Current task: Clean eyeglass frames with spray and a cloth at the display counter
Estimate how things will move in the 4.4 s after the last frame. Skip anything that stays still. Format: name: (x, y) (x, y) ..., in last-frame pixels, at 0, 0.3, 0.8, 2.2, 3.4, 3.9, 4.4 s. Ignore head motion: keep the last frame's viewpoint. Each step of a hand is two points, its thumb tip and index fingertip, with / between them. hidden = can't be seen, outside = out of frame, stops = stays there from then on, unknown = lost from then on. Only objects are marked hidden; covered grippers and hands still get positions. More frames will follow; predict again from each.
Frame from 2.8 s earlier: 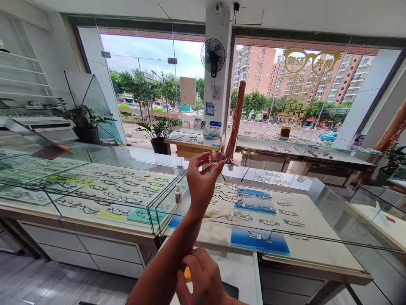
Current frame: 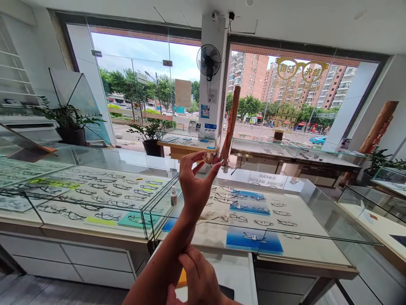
thin-framed eyeglasses with red temples: (218, 160) (218, 161) (226, 174) (229, 197) (227, 209) (228, 210) (232, 202)
left hand: (220, 164)/(205, 154) (220, 165)/(206, 154) (225, 179)/(215, 168) (226, 200)/(217, 188) (225, 212)/(225, 197) (225, 213)/(226, 197) (233, 207)/(230, 212)
right hand: (173, 287)/(176, 260) (178, 284)/(180, 260) (239, 208)/(237, 210) (244, 197)/(239, 197) (231, 208)/(230, 211) (230, 211)/(229, 213) (234, 205)/(231, 207)

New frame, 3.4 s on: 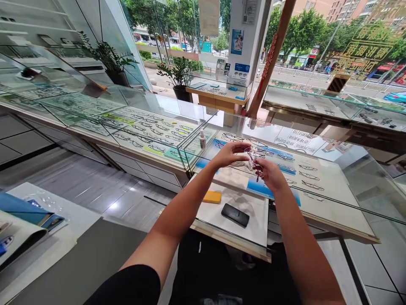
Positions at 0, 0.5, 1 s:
thin-framed eyeglasses with red temples: (252, 159) (253, 160) (259, 153)
left hand: (250, 161)/(252, 147) (250, 162)/(253, 147) (260, 158)/(255, 162)

